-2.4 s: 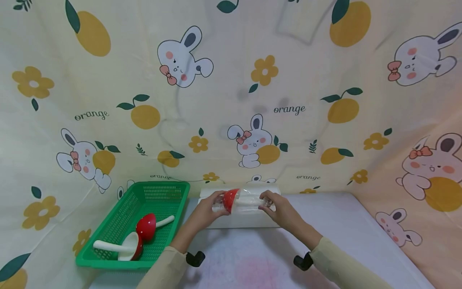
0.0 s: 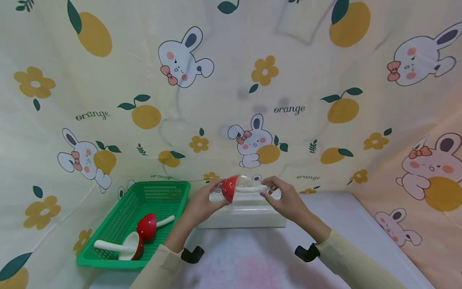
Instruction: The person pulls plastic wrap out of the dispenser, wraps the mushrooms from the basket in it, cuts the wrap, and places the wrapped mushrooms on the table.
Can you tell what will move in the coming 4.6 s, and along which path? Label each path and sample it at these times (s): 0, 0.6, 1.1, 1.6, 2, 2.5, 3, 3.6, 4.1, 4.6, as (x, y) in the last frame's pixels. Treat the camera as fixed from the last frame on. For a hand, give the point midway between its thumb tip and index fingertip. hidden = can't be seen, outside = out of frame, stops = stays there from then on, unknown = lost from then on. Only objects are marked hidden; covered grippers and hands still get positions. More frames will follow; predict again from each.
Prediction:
red and white toy mushroom: (234, 189) (232, 215) (237, 231) (240, 235) stops
clear plastic wrap sheet: (245, 189) (235, 211) (244, 222) (247, 227) (246, 229) (244, 230) (234, 232) stops
left hand: (231, 191) (232, 216) (235, 233) (236, 237) (236, 238) (232, 237) (206, 219) (207, 211) stops
right hand: (265, 189) (265, 219) (266, 236) (266, 240) (266, 241) (267, 239) (265, 224) (254, 208) (241, 203) (227, 203)

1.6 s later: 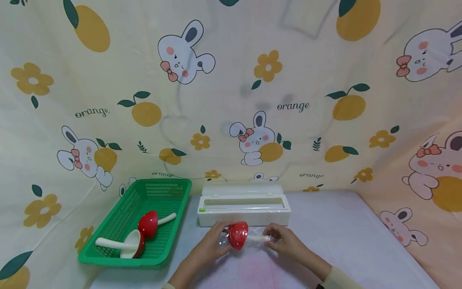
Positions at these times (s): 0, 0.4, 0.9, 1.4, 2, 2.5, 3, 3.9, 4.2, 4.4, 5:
clear plastic wrap sheet: (249, 234) (249, 235) (247, 237) (240, 235) stops
left hand: (238, 236) (238, 237) (234, 236) (208, 217) (209, 209) stops
right hand: (268, 239) (268, 240) (269, 238) (267, 223) (256, 207) (243, 202) (229, 202) (212, 208) (208, 209) stops

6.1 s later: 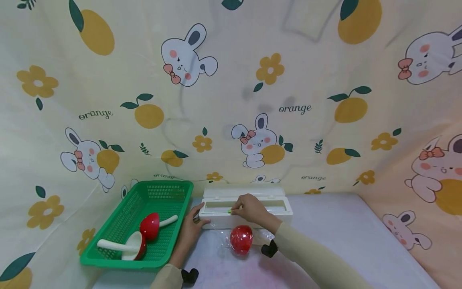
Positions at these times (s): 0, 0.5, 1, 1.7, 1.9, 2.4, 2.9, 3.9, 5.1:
green cutter slider: (230, 212) (258, 211) (283, 211) (288, 211) (288, 211) hidden hidden (288, 210) (288, 210)
left hand: (211, 211) (211, 210) (211, 210) (212, 210) (211, 210) (213, 215) (217, 221) (230, 227) (236, 231)
right hand: (236, 213) (263, 212) (289, 212) (296, 212) (294, 211) (286, 215) (286, 217) (280, 244) (260, 239)

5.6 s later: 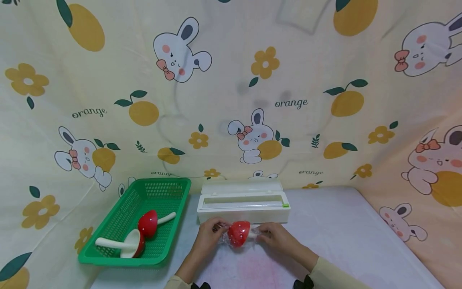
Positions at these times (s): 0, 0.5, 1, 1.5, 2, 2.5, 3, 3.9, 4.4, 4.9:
left hand: (233, 226) (233, 223) (231, 224) (232, 223) (232, 220) (231, 221) (227, 217) (233, 223) (229, 219) (239, 224)
right hand: (259, 237) (260, 229) (261, 226) (257, 230) (260, 226) (258, 230) (254, 234) (259, 230) stops

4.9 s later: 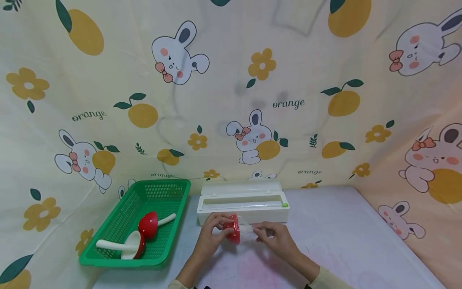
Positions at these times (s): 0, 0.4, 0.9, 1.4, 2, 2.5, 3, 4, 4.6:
red and white toy mushroom: (237, 230) (234, 233) (233, 233) (234, 232) (233, 234) (237, 245) (246, 236) (296, 191) (298, 195)
clear plastic wrap sheet: (243, 230) (240, 234) (240, 233) (241, 231) (241, 233) (244, 243) (252, 236) (299, 195) (301, 198)
left hand: (239, 224) (233, 221) (231, 220) (235, 223) (234, 225) (241, 233) (238, 226) (214, 202) (214, 203)
right hand: (257, 229) (254, 230) (259, 228) (261, 224) (257, 230) (260, 241) (271, 236) (311, 206) (312, 207)

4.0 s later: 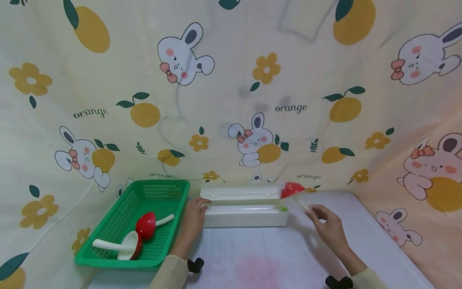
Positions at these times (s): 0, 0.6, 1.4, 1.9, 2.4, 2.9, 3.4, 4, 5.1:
clear plastic wrap sheet: hidden hidden hidden (242, 207) (240, 204) (240, 203) (241, 200) (242, 195) (242, 191)
left hand: (213, 204) (213, 205) (213, 202) (212, 202) (212, 201) (212, 201) (212, 196) (211, 189) (210, 179)
right hand: (311, 210) (311, 212) (305, 205) (277, 205) (276, 206) (277, 201) (278, 196) (280, 189) (281, 178)

